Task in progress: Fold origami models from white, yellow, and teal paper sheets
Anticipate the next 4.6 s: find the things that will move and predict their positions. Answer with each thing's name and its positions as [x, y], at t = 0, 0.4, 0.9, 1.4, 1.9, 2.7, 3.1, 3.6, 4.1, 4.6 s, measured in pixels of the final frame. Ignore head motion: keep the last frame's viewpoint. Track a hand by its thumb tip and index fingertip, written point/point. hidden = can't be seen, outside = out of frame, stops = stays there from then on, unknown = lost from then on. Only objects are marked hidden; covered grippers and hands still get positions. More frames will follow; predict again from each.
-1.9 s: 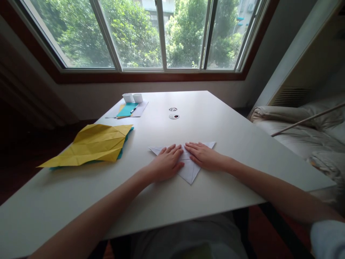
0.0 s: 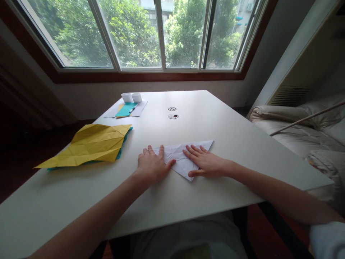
white square paper sheet: [184, 158] [186, 158] [186, 157] [185, 154] [184, 152] [187, 153] [184, 153] [183, 153] [182, 151] [183, 150]
left hand: [175, 159]/[161, 145] [176, 159]/[162, 145] [164, 156]/[165, 146] [161, 155]/[163, 148] [160, 145]/[160, 149] [178, 170]/[179, 162] [166, 153]/[168, 150] [160, 146]/[155, 142] [158, 149]/[157, 144] [157, 149]/[155, 149]

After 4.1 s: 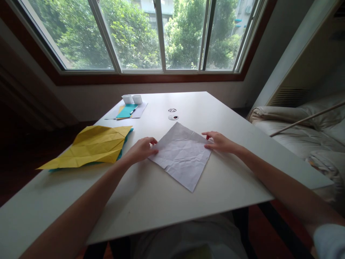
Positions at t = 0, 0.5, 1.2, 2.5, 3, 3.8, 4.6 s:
white square paper sheet: [182, 153] [182, 151] [182, 149] [186, 159] [185, 160] [185, 159] [180, 157]
left hand: [158, 150]/[157, 145] [157, 150]/[155, 150] [156, 147]/[153, 149] [180, 160]/[182, 150] [182, 164]/[183, 152] [175, 161]/[155, 153] [165, 150]/[160, 142]
right hand: [205, 145]/[201, 134] [206, 147]/[204, 142] [207, 145]/[205, 144] [194, 154]/[191, 150] [187, 158]/[183, 148] [199, 153]/[205, 148] [204, 160]/[196, 152]

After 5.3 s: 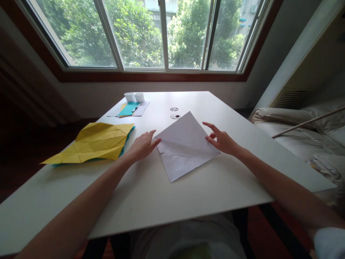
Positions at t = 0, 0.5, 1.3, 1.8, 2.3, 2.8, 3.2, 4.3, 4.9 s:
white square paper sheet: [185, 146] [184, 151] [183, 151] [181, 154] [183, 142] [186, 142] [186, 141] [186, 146] [190, 154]
left hand: [159, 139]/[155, 131] [168, 153]/[170, 144] [162, 134]/[160, 133] [170, 144]/[169, 138] [168, 137]/[163, 126] [170, 140]/[170, 135] [172, 141]/[172, 137] [172, 143]/[171, 139] [170, 146]/[170, 142]
right hand: [207, 138]/[204, 123] [204, 151]/[199, 142] [204, 160]/[199, 145] [202, 159]/[197, 147] [205, 138]/[199, 130] [205, 136]/[202, 131] [205, 135]/[203, 132] [202, 140]/[199, 136] [206, 124]/[196, 129]

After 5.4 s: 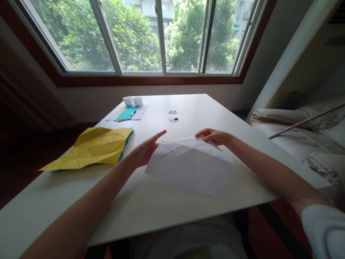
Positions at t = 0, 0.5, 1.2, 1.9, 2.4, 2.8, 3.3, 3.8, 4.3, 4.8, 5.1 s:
white square paper sheet: [190, 162] [185, 146] [179, 147] [180, 146] [179, 143] [192, 153] [186, 154] [186, 165] [186, 164] [186, 165] [186, 155]
left hand: [159, 137]/[167, 132] [164, 137]/[159, 124] [170, 143]/[167, 132] [171, 141]/[168, 133] [169, 139]/[168, 133] [178, 148]/[176, 146] [176, 144]/[175, 145] [180, 151]/[178, 154] [180, 156]/[177, 159] [178, 147]/[177, 148] [175, 148]/[175, 145]
right hand: [203, 141]/[195, 137] [202, 132]/[199, 129] [198, 138]/[196, 135] [196, 139]/[194, 132] [194, 139]/[194, 135] [196, 145]/[195, 142] [197, 133]/[187, 141] [190, 146]/[188, 156] [190, 150]/[186, 153] [191, 156]/[184, 154] [194, 136]/[189, 138]

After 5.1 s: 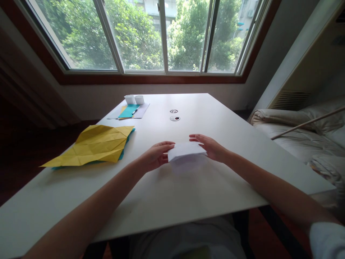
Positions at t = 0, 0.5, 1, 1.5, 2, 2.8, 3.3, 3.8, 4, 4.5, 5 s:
white square paper sheet: [187, 155] [180, 146] [181, 145] [180, 143] [179, 142] [184, 149] [188, 157] [186, 163] stops
left hand: [176, 147]/[175, 144] [168, 141]/[167, 141] [171, 140]/[168, 139] [169, 143]/[167, 139] [169, 144]/[167, 139] [179, 153]/[177, 143] [182, 164]/[188, 161] [182, 163]/[186, 150] [183, 164]/[184, 147] [185, 169]/[184, 146] [184, 173]/[183, 145]
right hand: [195, 135]/[190, 138] [194, 140]/[195, 137] [192, 146]/[193, 142] [195, 141]/[195, 139] [199, 135]/[193, 135] [196, 139]/[197, 134] [196, 144]/[192, 137] [190, 157]/[183, 150] [191, 158]/[183, 149] [187, 160]/[184, 150] [190, 173]/[183, 148]

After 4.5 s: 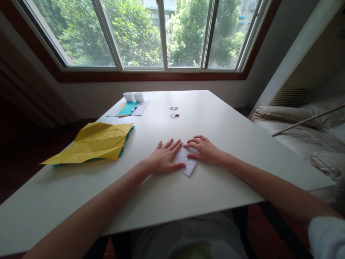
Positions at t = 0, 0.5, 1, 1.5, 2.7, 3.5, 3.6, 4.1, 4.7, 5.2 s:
white square paper sheet: [186, 159] [185, 158] [184, 156] [183, 150] [182, 149] [184, 151] [184, 152] [184, 152] [184, 151] [190, 151]
left hand: [185, 166]/[184, 142] [184, 170]/[183, 142] [172, 155]/[174, 147] [170, 151]/[172, 145] [168, 151]/[171, 145] [168, 153]/[176, 151] [168, 153]/[176, 151] [169, 153]/[176, 151] [169, 153]/[177, 150] [179, 164]/[183, 158]
right hand: [187, 156]/[184, 147] [191, 169]/[183, 144] [195, 157]/[189, 143] [196, 150]/[191, 143] [198, 149]/[194, 143] [196, 142]/[196, 141] [196, 141]/[195, 141] [201, 152]/[196, 146] [194, 150]/[195, 151] [196, 148]/[195, 140]

